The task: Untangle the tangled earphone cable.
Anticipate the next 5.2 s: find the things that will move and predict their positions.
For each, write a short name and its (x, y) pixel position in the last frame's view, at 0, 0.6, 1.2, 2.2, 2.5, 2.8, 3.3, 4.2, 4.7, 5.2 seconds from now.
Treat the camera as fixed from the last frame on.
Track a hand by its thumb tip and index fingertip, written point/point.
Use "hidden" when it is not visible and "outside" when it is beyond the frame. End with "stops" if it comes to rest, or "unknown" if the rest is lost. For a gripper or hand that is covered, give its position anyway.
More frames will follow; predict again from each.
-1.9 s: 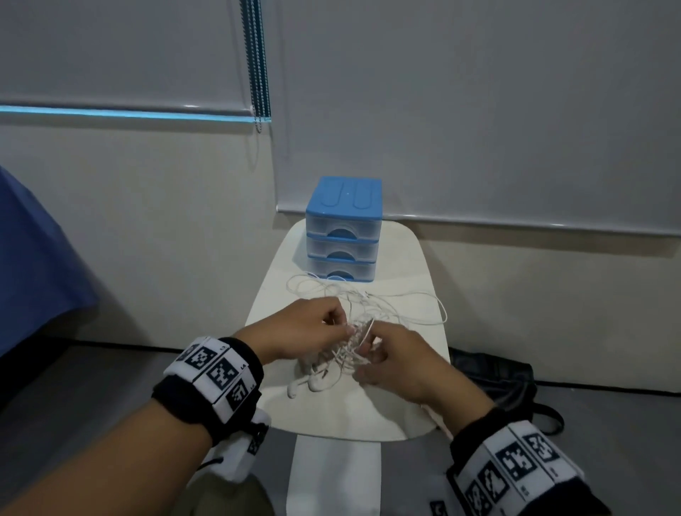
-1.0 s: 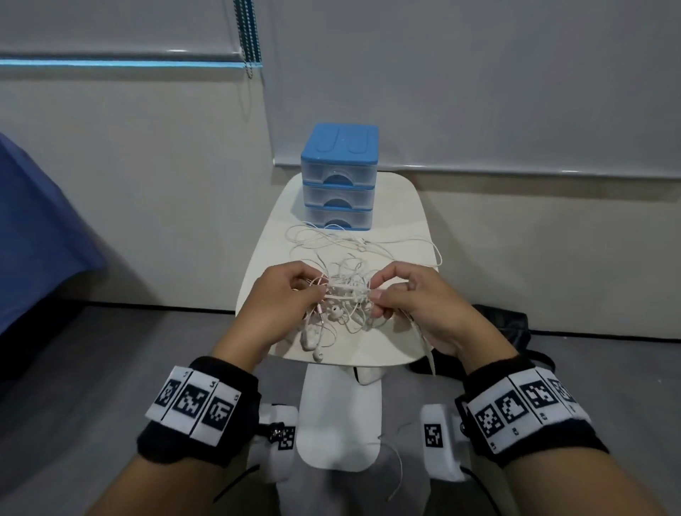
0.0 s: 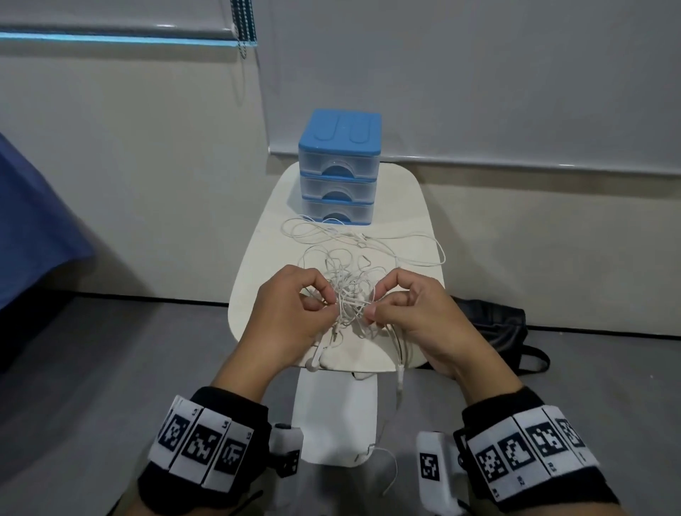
tangled bunch of white earphones: (351, 298) (361, 310) (358, 300) (356, 311) (358, 308) (359, 323) (362, 307) (372, 306) (367, 314) (330, 295)
white flat-cable earphones: hidden hidden hidden (352, 176) (321, 177) (344, 164) (374, 100) (365, 185) (512, 84) (491, 180)
left hand: (335, 309)/(331, 304) (355, 312)/(355, 303) (353, 251)/(349, 256) (354, 242)/(355, 267) (314, 172)/(322, 211) (324, 157)/(332, 168) (360, 287)/(360, 305) (360, 154)/(371, 165) (385, 309)/(377, 285) (319, 294)/(331, 277)
right hand: (367, 314)/(374, 303) (368, 315)/(378, 301) (378, 238)/(392, 232) (363, 137)/(356, 147) (338, 219)/(333, 226) (334, 262)/(342, 287) (388, 68)/(389, 96) (358, 223)/(355, 231) (527, 40)/(503, 84) (523, 138)/(510, 176)

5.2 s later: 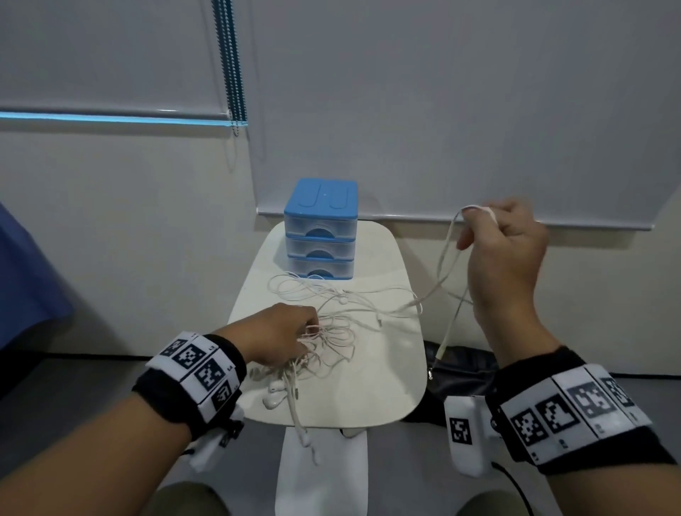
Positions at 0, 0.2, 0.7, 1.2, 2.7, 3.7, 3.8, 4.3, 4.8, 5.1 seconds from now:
tangled bunch of white earphones: (314, 349) (310, 344) (309, 349) (314, 352) (318, 315) (291, 279) (294, 269) (316, 225) (300, 274) (290, 298)
white flat-cable earphones: (449, 245) (393, 292) (370, 339) (357, 330) (440, 192) (466, 142) (460, 139) (450, 139) (463, 159) (422, 229)
left hand: (303, 349)/(315, 331) (294, 346)/(310, 332) (294, 347)/(313, 334) (293, 355)/(312, 344) (301, 313)/(305, 311) (295, 269)/(290, 271) (296, 253)/(299, 259) (318, 181)/(345, 184) (314, 238)/(343, 254) (308, 268)/(329, 289)
right hand: (469, 211)/(463, 243) (391, 282)/(400, 304) (340, 297)/(350, 292) (356, 318)/(357, 326) (464, 171)/(445, 205) (502, 86)/(433, 103) (490, 75)/(424, 97) (464, 62)/(399, 115) (521, 59)/(453, 93) (419, 169)/(385, 228)

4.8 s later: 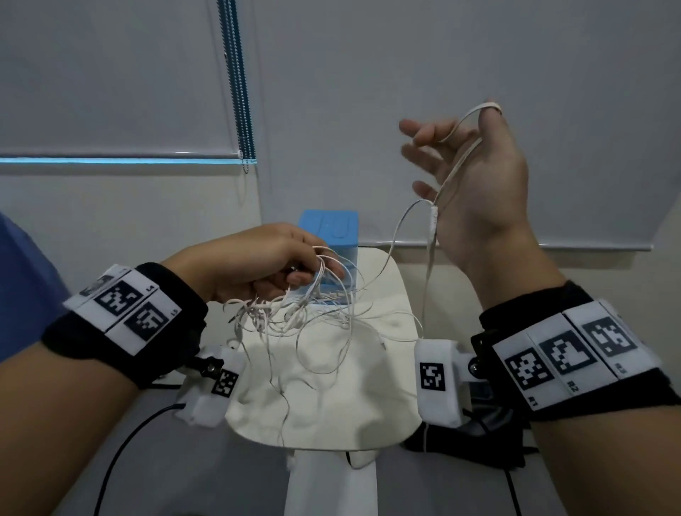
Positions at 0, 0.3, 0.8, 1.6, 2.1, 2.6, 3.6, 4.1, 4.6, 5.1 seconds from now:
tangled bunch of white earphones: (300, 300) (288, 329) (277, 241) (319, 148) (324, 179) (274, 204) (296, 325) (293, 338) (290, 348) (293, 360)
white flat-cable earphones: (438, 197) (410, 257) (374, 282) (406, 200) (367, 275) (364, 242) (405, 233) (423, 194) (434, 188) (377, 234)
left hand: (312, 267)/(339, 281) (307, 295)/(326, 313) (280, 191)/(310, 201) (276, 105)/(316, 96) (301, 125)/(346, 125) (265, 165)/(296, 161) (298, 285)/(307, 292) (299, 305)/(308, 304) (313, 300)/(318, 310) (342, 330)/(337, 303)
right hand: (483, 112)/(427, 143) (406, 203)/(377, 257) (349, 258)/(357, 281) (398, 172)/(406, 174) (346, 239)/(340, 250) (344, 214)/(341, 220) (397, 208)/(399, 214) (429, 154)/(426, 170) (436, 143)/(435, 157) (360, 204)/(366, 213)

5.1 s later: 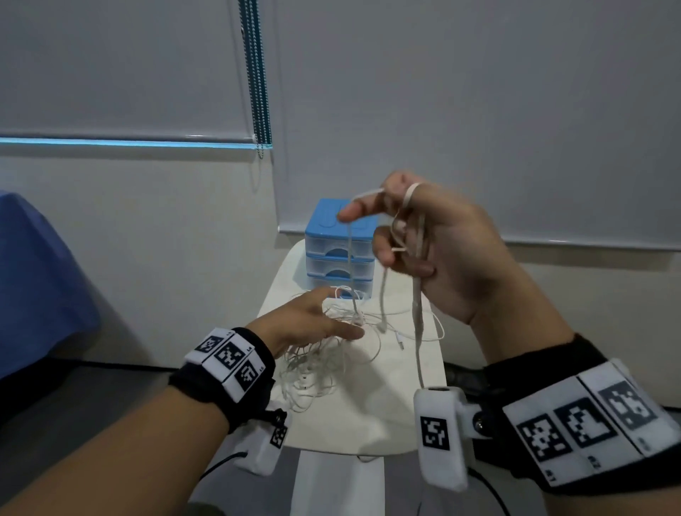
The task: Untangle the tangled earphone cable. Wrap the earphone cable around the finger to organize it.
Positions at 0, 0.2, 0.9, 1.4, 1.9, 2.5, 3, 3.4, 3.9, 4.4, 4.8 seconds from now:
white flat-cable earphones: (410, 229) (452, 182) (435, 154) (396, 202) (372, 180) (342, 137) (277, 115) (410, 203) (392, 258) (371, 209) (345, 204)
left hand: (361, 328)/(355, 299) (350, 313)/(347, 321) (351, 310)/(353, 326) (333, 300)/(332, 281) (392, 214)/(400, 215) (234, 148)/(233, 198) (386, 266)/(402, 234) (371, 290)/(357, 322) (313, 226)/(303, 262) (356, 169)/(356, 204) (300, 112)/(308, 123)
right hand: (392, 194)/(399, 204) (444, 134)/(454, 149) (432, 97)/(429, 112) (385, 197)/(390, 209) (372, 178)/(371, 159) (434, 188)/(423, 207) (374, 78)/(342, 82) (494, 112)/(474, 102) (503, 275)/(495, 282) (425, 292)/(406, 237) (352, 294)/(345, 293)

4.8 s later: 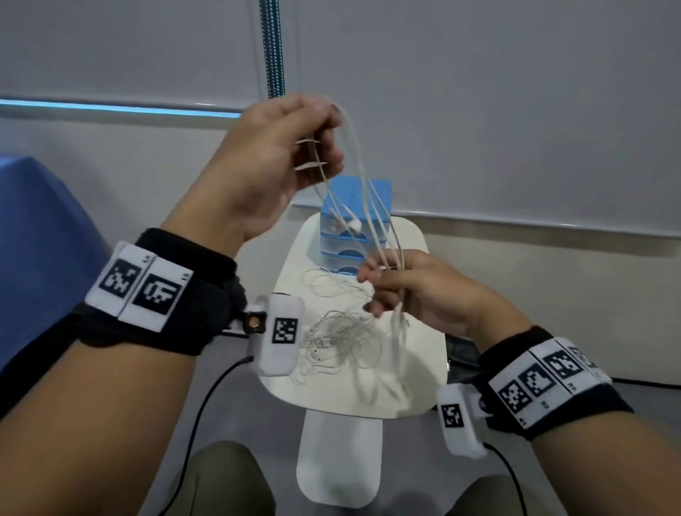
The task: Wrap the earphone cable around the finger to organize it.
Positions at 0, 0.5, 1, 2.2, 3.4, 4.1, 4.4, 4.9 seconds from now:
tangled bunch of white earphones: (335, 340) (335, 340) (335, 340) (343, 348) (335, 356) (350, 366) (349, 369) (339, 366)
white flat-cable earphones: (367, 202) (375, 207) (354, 279) (372, 320) stops
left hand: (328, 111)/(337, 126) (312, 194)/(321, 198) (318, 283)/(314, 288) (332, 352)/(335, 334) (326, 317)/(344, 319) (340, 337)/(358, 332) (339, 338)/(356, 335) (330, 338)/(345, 324)
right hand: (367, 281)/(361, 280) (419, 242)/(410, 246) (388, 309)/(386, 281) (375, 363)/(376, 352) (380, 353)/(380, 341) (389, 350)/(386, 343) (392, 336)/(395, 328) (356, 399)/(358, 391)

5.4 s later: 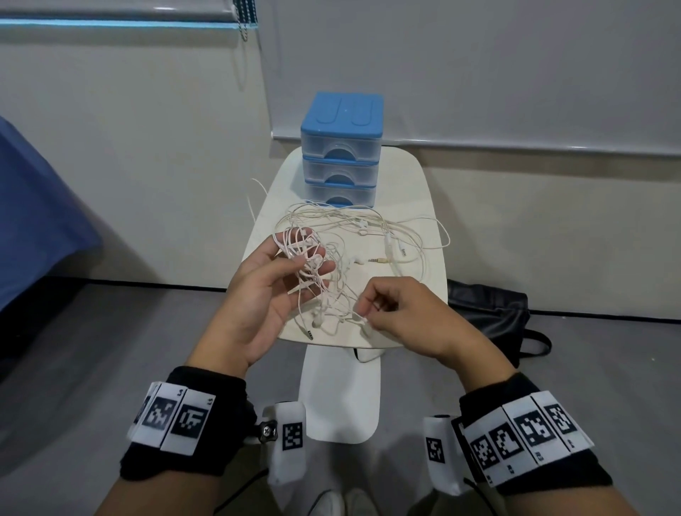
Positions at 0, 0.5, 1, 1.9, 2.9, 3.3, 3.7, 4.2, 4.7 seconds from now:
tangled bunch of white earphones: (312, 268) (333, 273) (342, 260) (314, 256) (330, 249) (315, 250) (306, 249) (303, 238) (290, 234)
left hand: (305, 261)/(312, 234) (297, 239)/(331, 239) (323, 238)/(345, 234) (312, 219)/(315, 231) (329, 211)/(332, 221) (313, 209)/(318, 219) (303, 208)/(308, 216) (301, 188)/(312, 199) (279, 182)/(289, 192)
right hand: (372, 321)/(359, 317) (371, 298)/(368, 289) (351, 303)/(355, 310) (491, 180)/(502, 194) (360, 265)/(374, 260) (400, 222)/(402, 220) (431, 173)/(431, 209) (386, 249)/(389, 276) (398, 267)/(419, 283)

